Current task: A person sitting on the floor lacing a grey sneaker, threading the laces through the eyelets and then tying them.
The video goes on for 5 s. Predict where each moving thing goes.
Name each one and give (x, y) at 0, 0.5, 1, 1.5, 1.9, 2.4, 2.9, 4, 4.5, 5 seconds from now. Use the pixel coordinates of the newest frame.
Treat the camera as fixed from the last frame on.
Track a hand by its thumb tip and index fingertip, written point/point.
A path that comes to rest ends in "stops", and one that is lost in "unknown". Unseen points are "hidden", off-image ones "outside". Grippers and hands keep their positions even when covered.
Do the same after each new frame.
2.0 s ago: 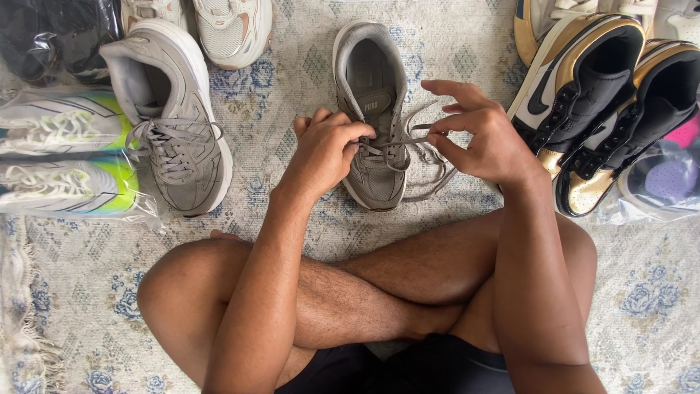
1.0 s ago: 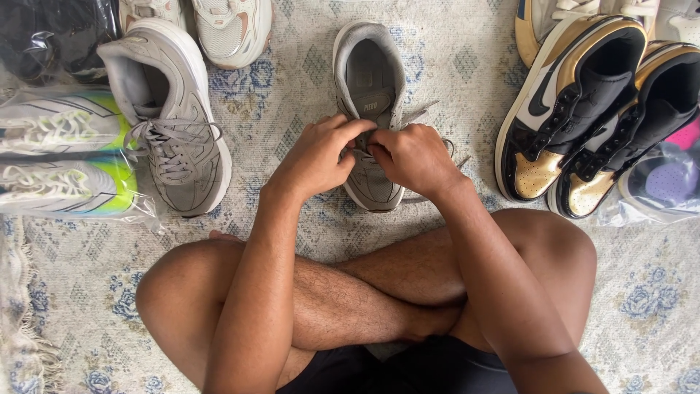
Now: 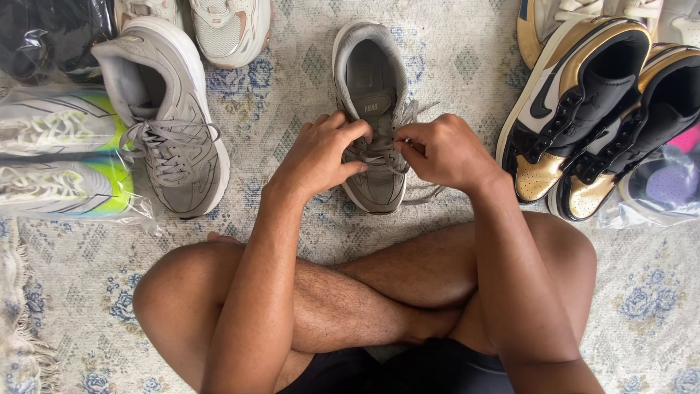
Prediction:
grey sneaker: (371, 118) (370, 118) (369, 119) (367, 119) (366, 117) (365, 118) (366, 119) (361, 119) (354, 129) (354, 129)
grey shoelace: (388, 151) (376, 151) (369, 156) (366, 154) (366, 154) (366, 152) (366, 154) (372, 153) (383, 162) (355, 156)
left hand: (357, 169)/(367, 132) (363, 172)/(369, 135) (363, 170)/(370, 133) (363, 164)/(367, 136) (361, 165)/(365, 132) (357, 167)/(366, 138) (365, 165)/(361, 147) (364, 165)/(367, 139) (351, 196)/(347, 197) (202, 122)/(252, 167)
right hand: (407, 144)/(398, 142) (385, 144)/(387, 134) (374, 148)/(384, 148) (370, 154)/(384, 153) (373, 150)/(381, 146) (372, 151)/(377, 154) (374, 152)/(380, 153) (381, 128)/(401, 139) (420, 121)/(439, 157) (420, 132)/(446, 166)

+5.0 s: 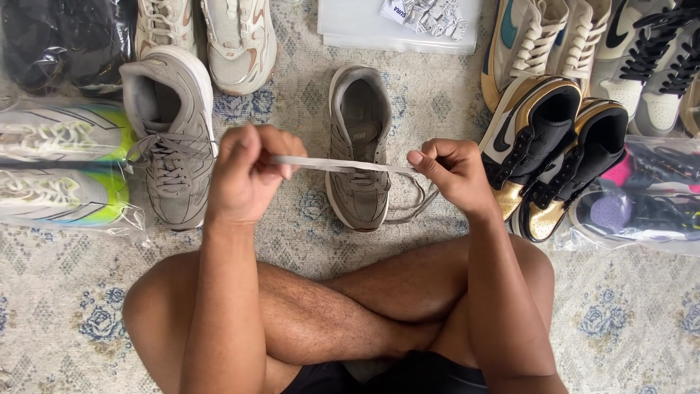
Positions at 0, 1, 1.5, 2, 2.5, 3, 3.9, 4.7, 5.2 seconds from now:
grey shoelace: (363, 167) (362, 179) (367, 179) (358, 181) (366, 177) (366, 176) (368, 176) (364, 176) (363, 181)
left hand: (247, 130)/(277, 172) (350, 177)/(337, 172) (363, 175)/(357, 173) (365, 158)/(370, 152) (359, 183)/(346, 167) (352, 169)/(347, 151) (361, 171)/(360, 160) (357, 168)/(351, 165) (376, 204)/(371, 201)
right hand: (413, 153)/(433, 181) (373, 178)/(381, 178) (370, 191)/(377, 185) (363, 210)/(358, 211) (391, 189)/(395, 186) (381, 212)/(384, 213) (380, 144)/(399, 128) (370, 153)/(381, 152) (372, 177)/(377, 192)

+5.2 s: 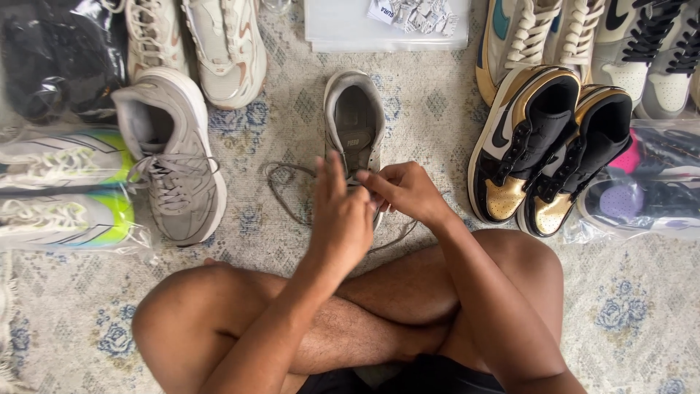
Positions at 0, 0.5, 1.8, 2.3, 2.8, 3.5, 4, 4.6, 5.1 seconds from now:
grey sneaker: (354, 153) (360, 191) (374, 170) (374, 170) (374, 170) (374, 170) (374, 170) (379, 186) (378, 186)
grey shoelace: (355, 184) (367, 218) (389, 232) (376, 198) (366, 189) (371, 190) (372, 190) (390, 203) (379, 193)
left hand: (370, 207)/(365, 204) (359, 219)/(344, 207) (314, 197)/(327, 190) (357, 211)/(349, 222) (341, 210)/(326, 215) (354, 187)/(346, 188) (350, 186)/(342, 189) (387, 181)/(385, 180) (353, 169)/(355, 171)
right hand: (364, 179)/(371, 194) (383, 216)/(382, 222) (470, 187)/(465, 198) (402, 203)/(406, 203) (413, 191)/(424, 201) (391, 196)/(400, 195) (399, 195)/(404, 202) (405, 207)/(401, 216) (411, 202)/(403, 211)

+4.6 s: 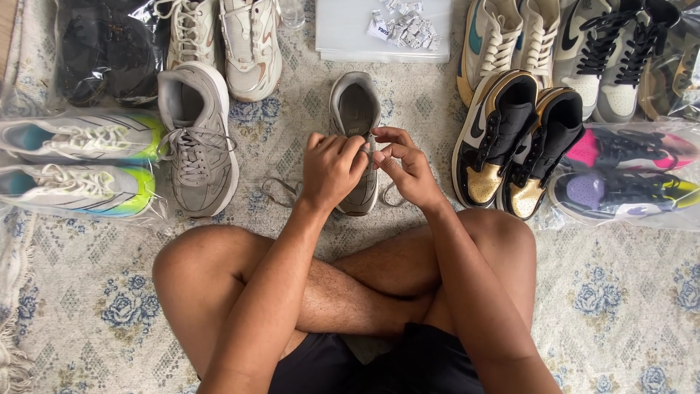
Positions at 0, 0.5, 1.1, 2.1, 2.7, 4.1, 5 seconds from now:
grey shoelace: (365, 159) (356, 151) (361, 153) (362, 165) (348, 159) (355, 148) (360, 170)
left hand: (364, 145)/(361, 143) (336, 133)/(338, 136) (349, 138)/(358, 129) (362, 143)/(355, 162) (312, 133)/(306, 133) (329, 142)/(328, 152) (353, 168)/(345, 164)
right hand: (375, 156)/(373, 168) (381, 154)/(375, 165) (376, 157)/(370, 166) (372, 159)/(370, 173) (372, 154)/(370, 170) (408, 141)/(406, 156) (379, 192)/(389, 190)

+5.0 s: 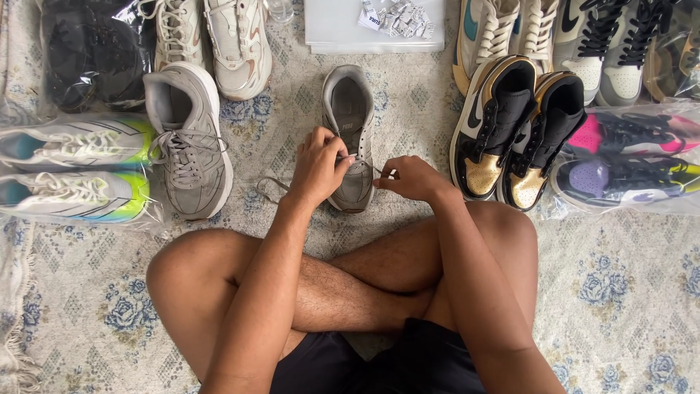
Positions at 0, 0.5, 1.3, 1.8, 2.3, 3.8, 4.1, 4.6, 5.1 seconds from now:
left hand: (350, 160)/(341, 157) (360, 160)/(362, 163) (342, 176)/(334, 176) (329, 150)/(324, 156) (286, 126)/(293, 142) (330, 167)/(325, 169) (325, 175)/(323, 178) (345, 165)/(316, 138) (372, 143)/(320, 118)
right hand: (376, 185)/(387, 182) (405, 185)/(400, 171) (379, 178)/(379, 180) (392, 176)/(389, 178) (401, 182)/(398, 181) (382, 180)/(383, 181) (385, 187)/(383, 187) (379, 190)/(381, 179) (382, 151)/(377, 112)

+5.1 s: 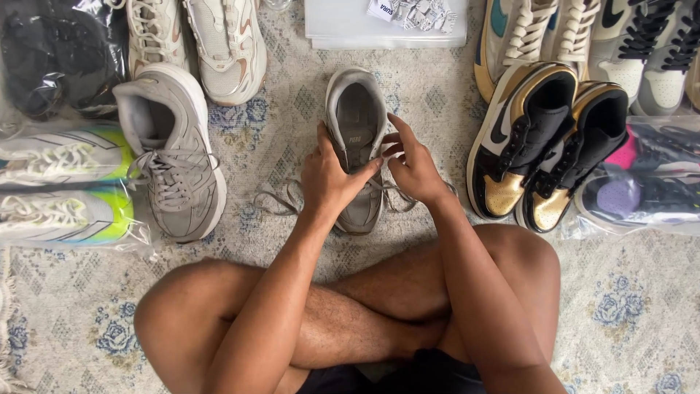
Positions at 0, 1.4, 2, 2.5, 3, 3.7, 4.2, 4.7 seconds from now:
left hand: (385, 160)/(322, 126) (371, 165)/(362, 134) (359, 146)/(356, 143) (360, 147)/(354, 148) (362, 166)/(354, 144) (360, 172)/(358, 147) (363, 174)/(361, 145) (361, 175)/(362, 142)
right hand: (396, 164)/(391, 116) (359, 148)/(359, 141) (370, 147)/(367, 142) (369, 157)/(368, 147) (373, 152)/(376, 154) (370, 154)/(374, 158) (371, 154)/(377, 158) (367, 159)/(378, 158)

